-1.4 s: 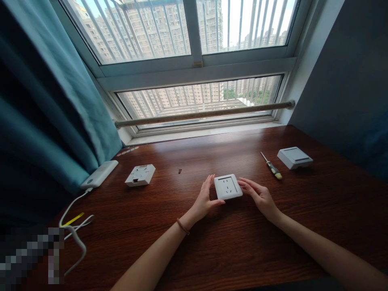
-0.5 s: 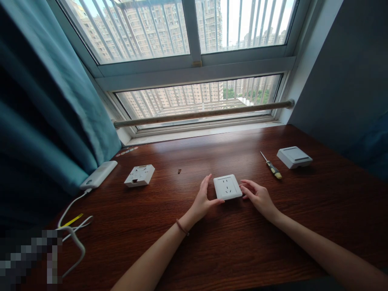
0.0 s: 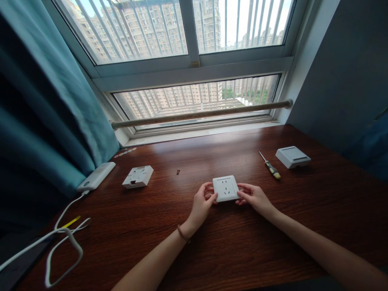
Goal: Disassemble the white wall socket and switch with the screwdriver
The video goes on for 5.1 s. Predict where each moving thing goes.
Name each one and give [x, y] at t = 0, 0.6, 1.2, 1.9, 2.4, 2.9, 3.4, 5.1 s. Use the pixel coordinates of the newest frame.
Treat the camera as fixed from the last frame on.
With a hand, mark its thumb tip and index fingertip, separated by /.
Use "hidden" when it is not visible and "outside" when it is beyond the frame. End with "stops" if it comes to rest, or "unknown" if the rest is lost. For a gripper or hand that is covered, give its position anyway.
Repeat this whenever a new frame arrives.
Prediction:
white wall socket panel: [226, 188] [226, 190] [193, 171] [164, 170] stops
white wall switch body: [293, 158] [293, 158] [293, 158] [293, 158] [293, 158] [293, 158] [293, 158] [241, 169]
white square switch frame: [293, 154] [293, 154] [293, 154] [293, 154] [293, 154] [293, 154] [293, 154] [241, 167]
left hand: [218, 193]/[213, 185] [220, 196]/[215, 185] [186, 177]/[186, 173] [157, 175]/[154, 174] [158, 174]/[156, 174] [160, 175]/[158, 174] unknown
right hand: [237, 192]/[235, 185] [235, 197]/[235, 192] [239, 191]/[237, 186] [241, 190]/[239, 185] [241, 189]/[238, 184] [241, 189]/[238, 184] [245, 185]/[241, 180] [250, 186]/[255, 166]

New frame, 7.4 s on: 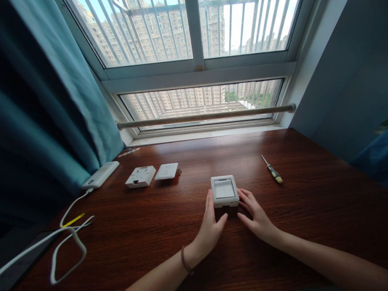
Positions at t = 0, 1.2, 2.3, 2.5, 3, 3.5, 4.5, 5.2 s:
white square switch frame: [225, 189] [239, 178] [254, 166] stops
yellow and black screwdriver: [273, 171] [273, 171] [269, 167] [271, 168] [258, 180] [255, 183] [252, 186] [251, 186]
right hand: [240, 213]/[236, 190] [250, 193]/[243, 188] [269, 173]/[270, 166] [272, 174]/[273, 171] [264, 182]/[258, 176] [265, 183]/[254, 180] [256, 188]/[250, 186] [254, 188]/[251, 187]

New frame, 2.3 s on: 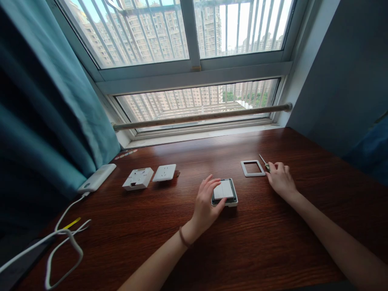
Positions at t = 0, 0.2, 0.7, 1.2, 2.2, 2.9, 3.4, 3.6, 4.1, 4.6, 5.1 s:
white switch rocker cover: [227, 188] [227, 189] [225, 186] [225, 186] [226, 186] [225, 184] [225, 185] [221, 186] [232, 183] [256, 167] [259, 164]
yellow and black screwdriver: [267, 166] [269, 167] [256, 179] [253, 182] [250, 186] [250, 186] [247, 190] [254, 182] [249, 190] [266, 169] [253, 178]
left hand: [224, 198]/[223, 185] [232, 199]/[228, 181] [231, 198]/[226, 180] [232, 198]/[226, 180] [232, 198]/[226, 180] [231, 197]/[224, 179] [232, 200]/[226, 182] [230, 199]/[220, 180] [235, 206]/[224, 179] [223, 199]/[223, 179] [225, 201]/[224, 180]
right hand: [267, 172]/[268, 165] [270, 173]/[272, 170] [263, 181]/[256, 175] [263, 182]/[252, 180] [254, 187]/[249, 185] [253, 187]/[250, 186] [250, 190]/[250, 192] [252, 188]/[256, 188] [242, 193]/[244, 196] [264, 171]/[266, 173] [256, 177]/[251, 174]

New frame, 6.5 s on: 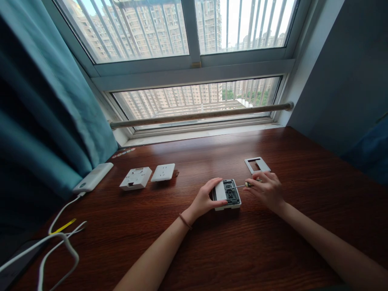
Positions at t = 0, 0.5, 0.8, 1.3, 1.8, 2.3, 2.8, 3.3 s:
white switch rocker cover: [221, 192] [220, 194] [230, 205] [257, 164] [254, 165] stops
yellow and black screwdriver: [247, 185] [254, 190] [247, 232] [266, 171] [260, 175] [279, 166] [285, 169] [285, 169]
left hand: [226, 204]/[224, 180] [229, 206]/[219, 185] [242, 230]/[229, 195] [232, 205]/[222, 180] stops
right hand: [244, 188]/[245, 184] [248, 194]/[252, 191] [239, 223]/[233, 213] [266, 171]/[261, 166] [262, 172]/[257, 168] [278, 169]/[283, 169] [284, 170]/[288, 172] [285, 170]/[288, 171]

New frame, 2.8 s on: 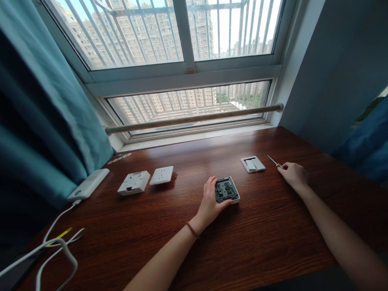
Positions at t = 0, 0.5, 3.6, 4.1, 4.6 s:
yellow and black screwdriver: [279, 166] [279, 166] [217, 171] [216, 171] [213, 170]
right hand: [277, 166]/[281, 169] [279, 167]/[281, 168] [219, 170]/[213, 158] [219, 171]/[211, 162] [226, 201]/[220, 169]

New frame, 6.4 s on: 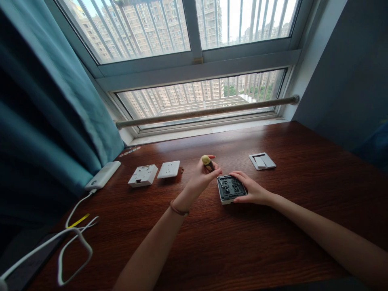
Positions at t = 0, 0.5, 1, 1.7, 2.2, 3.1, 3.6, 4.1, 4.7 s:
left hand: [222, 169]/[216, 158] [224, 173]/[218, 159] [218, 168]/[217, 156] [218, 170]/[216, 151] [220, 170]/[217, 152] [218, 170]/[212, 149] stops

